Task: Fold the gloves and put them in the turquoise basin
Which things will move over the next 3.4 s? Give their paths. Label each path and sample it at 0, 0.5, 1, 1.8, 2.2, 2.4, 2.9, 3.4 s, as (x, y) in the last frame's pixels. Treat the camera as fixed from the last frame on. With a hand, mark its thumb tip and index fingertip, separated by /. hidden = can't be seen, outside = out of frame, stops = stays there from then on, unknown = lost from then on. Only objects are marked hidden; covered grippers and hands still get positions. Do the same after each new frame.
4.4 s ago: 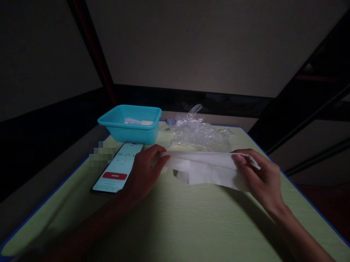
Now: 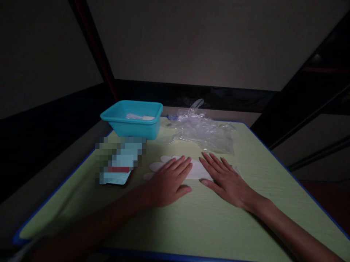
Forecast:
white disposable glove: (196, 169) (197, 169) (196, 170) (202, 163) (215, 165) (209, 184) (201, 186) (206, 184)
left hand: (190, 190)/(193, 167) (191, 190)/(194, 166) (179, 173)/(185, 156) (181, 175)/(188, 164) (188, 172)/(184, 184) (192, 187)/(186, 194) (185, 185)/(194, 183) (189, 188)/(193, 180)
right hand: (201, 182)/(198, 159) (206, 183)/(201, 159) (231, 182)/(220, 184) (240, 158)/(236, 158) (251, 146)/(256, 143) (249, 145)/(253, 141) (230, 156)/(232, 151) (235, 150)/(238, 146)

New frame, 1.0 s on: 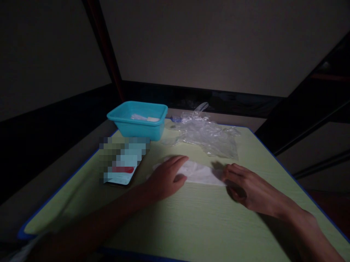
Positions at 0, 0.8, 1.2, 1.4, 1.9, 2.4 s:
white disposable glove: (199, 173) (206, 167) (219, 169) (213, 188) (204, 190) (209, 188)
left hand: (182, 176)/(188, 159) (184, 177)/(191, 167) (191, 175)/(187, 187) (196, 190)/(190, 198) (189, 188)/(198, 187) (193, 192)/(196, 184)
right hand: (235, 187)/(223, 188) (245, 163)/(241, 163) (257, 152)/(262, 149) (255, 151)/(259, 147) (234, 161)/(236, 156) (240, 155)/(242, 151)

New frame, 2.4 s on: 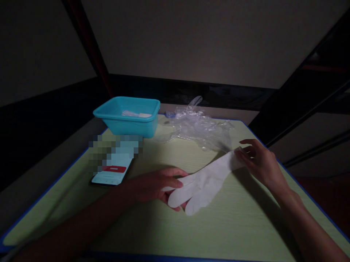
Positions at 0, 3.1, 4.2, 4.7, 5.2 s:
white disposable glove: (205, 183) (191, 196) (190, 184) stops
left hand: (187, 188)/(191, 180) (199, 245)/(212, 211) (163, 160)/(168, 162) (163, 156)/(170, 152) (163, 156)/(170, 153)
right hand: (234, 148)/(236, 144) (222, 254)/(245, 261) (180, 163)/(179, 155) (179, 160)/(178, 151) (177, 162)/(177, 153)

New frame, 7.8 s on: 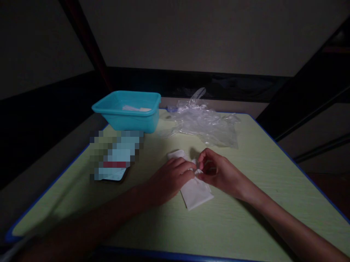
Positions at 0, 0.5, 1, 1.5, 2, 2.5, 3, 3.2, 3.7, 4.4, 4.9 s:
left hand: (195, 176)/(192, 179) (189, 175)/(188, 182) (183, 180)/(186, 186) (185, 183)/(190, 185) (187, 183)/(190, 185) (188, 184)/(191, 186) (187, 183)/(187, 187) (187, 183)/(186, 189) (184, 187)/(187, 191) stops
right hand: (198, 175)/(200, 166) (198, 175)/(200, 166) (201, 177)/(200, 167) (197, 176)/(199, 165) (198, 175)/(200, 170) (193, 175)/(198, 166) (193, 183)/(195, 172) (192, 184)/(194, 177) (196, 174)/(197, 171) (197, 174)/(197, 157) (201, 172)/(202, 152)

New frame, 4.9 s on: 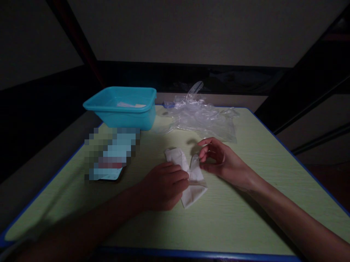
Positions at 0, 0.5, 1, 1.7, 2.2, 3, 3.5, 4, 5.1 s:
left hand: (182, 183)/(184, 188) (182, 183)/(184, 188) (182, 184)/(185, 188) (182, 183)/(185, 188) (186, 187)/(194, 185) (191, 186)/(190, 186) (186, 178)/(193, 176) (183, 171)/(187, 170) (185, 186)/(190, 164)
right hand: (200, 168)/(200, 148) (195, 174)/(196, 162) (193, 178)/(195, 171) (194, 174)/(195, 167) (191, 168)/(193, 161) (190, 174)/(187, 175) (189, 175)/(189, 176) (192, 183)/(193, 173) (192, 191)/(194, 191)

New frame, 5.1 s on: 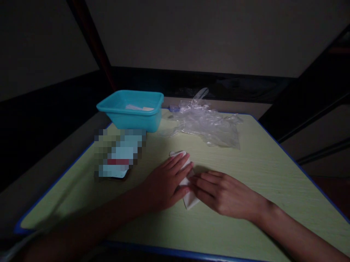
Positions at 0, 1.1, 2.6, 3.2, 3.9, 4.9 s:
white disposable glove: (187, 181) (191, 178) (193, 177) (190, 176) (192, 165) (204, 156)
left hand: (188, 188)/(193, 167) (186, 188)/(187, 146) (187, 183)/(187, 186) (188, 188)/(191, 176) (187, 165)/(182, 159) (188, 164)/(192, 152)
right hand: (195, 194)/(196, 194) (192, 174)/(193, 172) (192, 171)/(188, 173) (200, 185)/(190, 177) (194, 164)/(202, 148) (208, 160)/(205, 163)

